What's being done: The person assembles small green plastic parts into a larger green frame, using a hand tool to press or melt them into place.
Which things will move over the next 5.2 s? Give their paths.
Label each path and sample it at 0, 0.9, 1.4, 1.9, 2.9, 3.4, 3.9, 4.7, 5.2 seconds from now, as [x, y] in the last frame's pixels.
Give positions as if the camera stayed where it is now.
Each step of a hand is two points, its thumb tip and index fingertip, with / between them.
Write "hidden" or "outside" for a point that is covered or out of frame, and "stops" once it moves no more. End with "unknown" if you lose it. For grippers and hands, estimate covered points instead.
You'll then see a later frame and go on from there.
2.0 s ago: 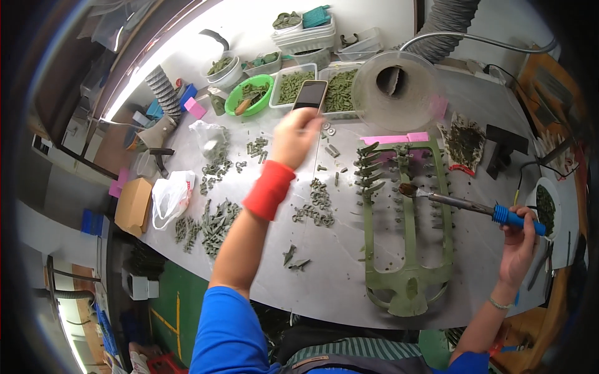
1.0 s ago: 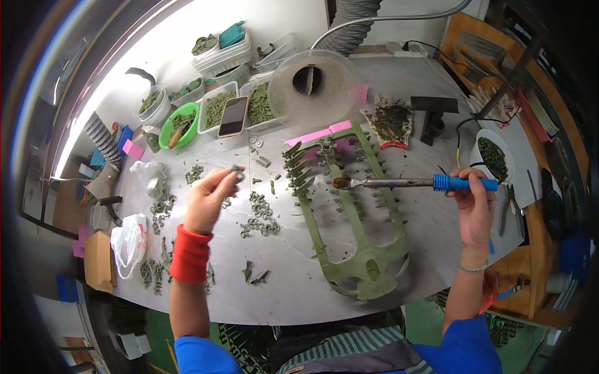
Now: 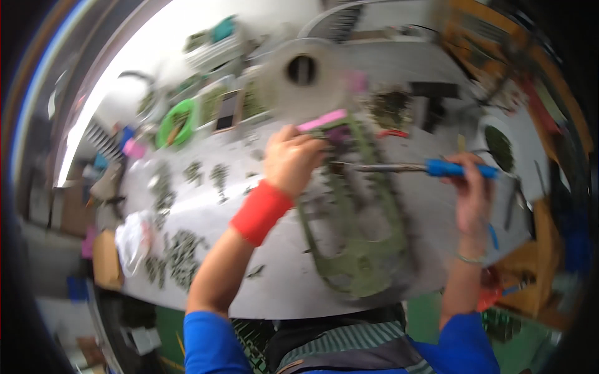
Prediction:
blue-handled soldering iron: [414, 167] [437, 183] [436, 183] [432, 183] [422, 183] [412, 170] [422, 190] [425, 194] [423, 186]
bunch of small green parts: [163, 199] [180, 196] [205, 209] [203, 217] stops
small green plastic part: hidden hidden hidden hidden [327, 169] [339, 161] hidden hidden hidden
small green plastic part: hidden hidden hidden hidden hidden hidden hidden [229, 189] [337, 173]
left hand: [322, 156]/[324, 145] [194, 197]/[181, 188] [207, 184]/[205, 182] [218, 187]/[210, 193] [321, 171]/[325, 159] [332, 163]/[335, 157] [227, 183]/[224, 173] [225, 188]/[225, 177] [333, 176]/[333, 169]
right hand: [473, 165]/[460, 161] [506, 180]/[496, 176] [505, 180]/[495, 179] [503, 179]/[493, 179] [481, 181]/[470, 177] [462, 171]/[452, 165] [488, 183]/[478, 182] [492, 191]/[479, 188] [479, 185]/[467, 181]

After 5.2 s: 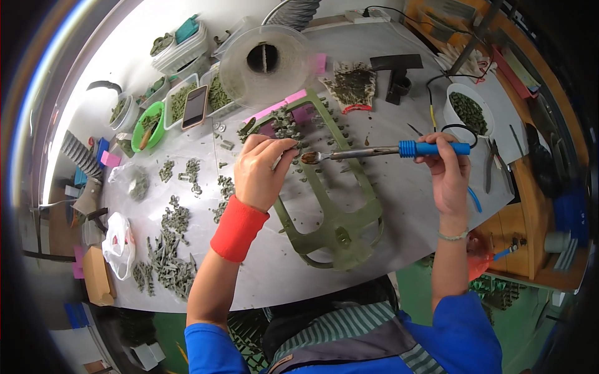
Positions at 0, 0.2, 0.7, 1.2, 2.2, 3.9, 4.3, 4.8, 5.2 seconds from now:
blue-handled soldering iron: [386, 151] [382, 148] [398, 160] [395, 167] [412, 143] [410, 126] [408, 122] [403, 116] [399, 110]
small green plastic part: hidden hidden hidden hidden hidden [179, 199] [231, 140] [321, 103] [327, 104]
left hand: [294, 152]/[292, 145] [297, 151]/[298, 143] [259, 150]/[256, 139] [193, 213]/[193, 215] [244, 153]/[246, 146] [181, 202]/[176, 199] [227, 141]/[225, 133] [318, 109]/[316, 101] [322, 106]/[321, 99]
right hand: [444, 141]/[432, 139] [437, 140]/[425, 138] [465, 147]/[454, 147] [465, 150]/[456, 151] [479, 139]/[468, 137] [473, 122]/[462, 119] [467, 120]/[456, 117] [451, 115]/[443, 110] [442, 110]/[433, 105]

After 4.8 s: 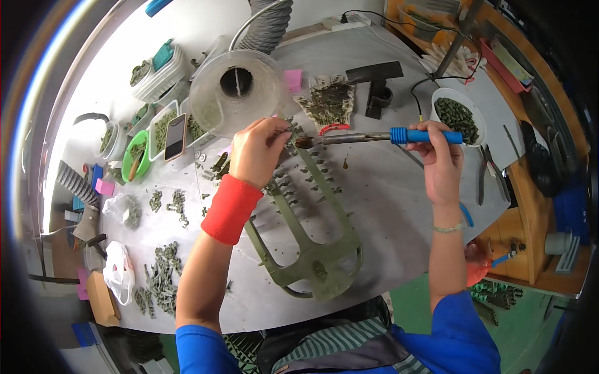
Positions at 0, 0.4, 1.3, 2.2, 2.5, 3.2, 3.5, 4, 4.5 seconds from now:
blue-handled soldering iron: [379, 137] [375, 130] [401, 147] [380, 141] [379, 138] [394, 153] [402, 156] [408, 158] [397, 154]
small green plastic part: hidden hidden [163, 244] [297, 139] [305, 137] hidden hidden hidden hidden
small green plastic part: hidden hidden hidden hidden hidden hidden [167, 250] [174, 242] [290, 159]
left hand: [288, 137]/[286, 128] [293, 132]/[292, 124] [161, 248]/[158, 242] [293, 143]/[292, 134] [301, 143]/[300, 134] [162, 240]/[158, 236] [172, 249]/[167, 245] [172, 237]/[171, 229] [283, 170]/[286, 157]
right hand: [434, 131]/[424, 126] [424, 126]/[413, 121] [471, 140]/[460, 138] [436, 133]/[426, 130] [431, 131]/[420, 128] [464, 140]/[452, 138] [473, 145]/[461, 141] [479, 148]/[466, 145] [460, 145]/[449, 141]

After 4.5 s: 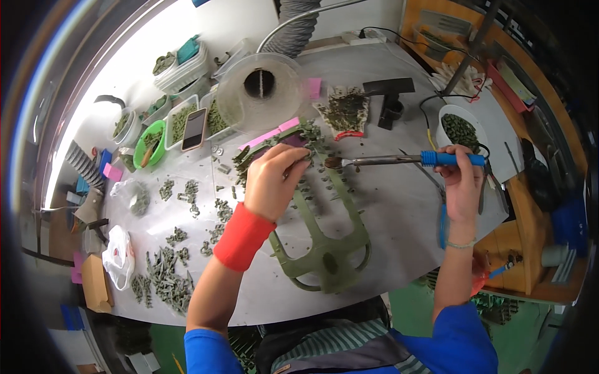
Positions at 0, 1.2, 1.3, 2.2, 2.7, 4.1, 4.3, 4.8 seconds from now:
blue-handled soldering iron: [405, 159] [412, 171] [413, 171] [416, 173] [413, 169] [416, 177] stops
small green plastic part: hidden hidden hidden [187, 233] [286, 182] hidden hidden hidden
small green plastic part: hidden hidden hidden hidden hidden [193, 224] [189, 227] [314, 177]
left hand: [303, 166]/[306, 154] [178, 230]/[173, 232] [180, 230]/[175, 234] [189, 238]/[185, 231] [281, 190]/[282, 180] [195, 230]/[189, 222] [195, 232]/[190, 228] [308, 183]/[309, 174]
right hand: [462, 153]/[452, 149] [473, 161]/[463, 159] [474, 161]/[464, 159] [480, 163]/[468, 161] [471, 163]/[461, 160] [477, 167]/[468, 166] [477, 169]/[467, 168] [472, 170]/[463, 167]

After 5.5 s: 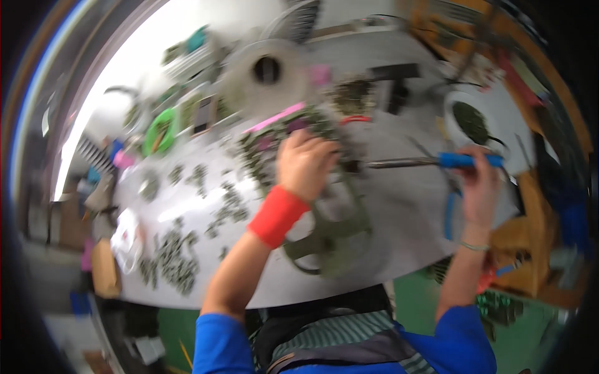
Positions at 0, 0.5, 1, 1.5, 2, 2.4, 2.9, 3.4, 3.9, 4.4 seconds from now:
blue-handled soldering iron: [423, 162] [428, 173] [403, 183] [376, 190] [375, 191] [382, 184] [383, 172] [400, 179] [392, 186] [432, 178]
small green plastic part: hidden [183, 217] [198, 210] [251, 226] [269, 243] [270, 208] [310, 164] hidden hidden hidden
small green plastic part: hidden hidden hidden [196, 233] [196, 233] [196, 233] [196, 233] [196, 233] [195, 226] [312, 181]
left hand: [333, 158]/[335, 146] [180, 215]/[180, 211] [195, 207]/[199, 201] [248, 232]/[254, 222] [264, 242]/[271, 234] [264, 210]/[267, 202] [303, 168]/[304, 162] [289, 171]/[288, 159] [197, 230]/[196, 222] [302, 189]/[308, 174]
right hand: [481, 157]/[469, 150] [492, 163]/[484, 162] [475, 170]/[461, 170] [449, 173]/[437, 173] [447, 174]/[435, 174] [452, 176]/[439, 175] [439, 166]/[428, 164] [468, 171]/[457, 169] [463, 171]/[453, 170] [492, 176]/[484, 173]

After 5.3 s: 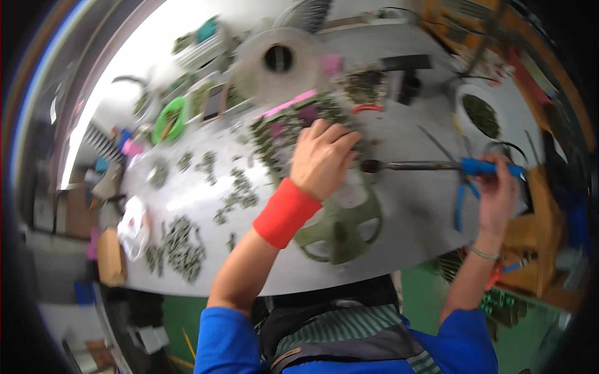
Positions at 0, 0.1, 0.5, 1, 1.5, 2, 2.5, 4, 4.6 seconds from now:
blue-handled soldering iron: [444, 165] [446, 171] [433, 175] [414, 173] [392, 167] [419, 174] [419, 179] [438, 167] [445, 181]
small green plastic part: [221, 217] [221, 217] [221, 218] [273, 185] [321, 162] hidden hidden hidden hidden
small green plastic part: hidden hidden hidden hidden hidden hidden [186, 221] [366, 157] hidden
left hand: [349, 153]/[358, 138] [322, 148]/[324, 134] [222, 226]/[223, 213] [273, 191]/[272, 181] [314, 166]/[314, 158] [288, 179]/[282, 160] [188, 224]/[186, 225] [361, 160]/[362, 152] [202, 214]/[193, 205]
right hand: [502, 164]/[492, 156] [506, 167]/[496, 163] [497, 165]/[488, 166] [479, 167]/[468, 165] [445, 160]/[435, 158] [486, 165]/[476, 164] [488, 165]/[478, 165] [487, 169]/[478, 165] [508, 176]/[499, 172]

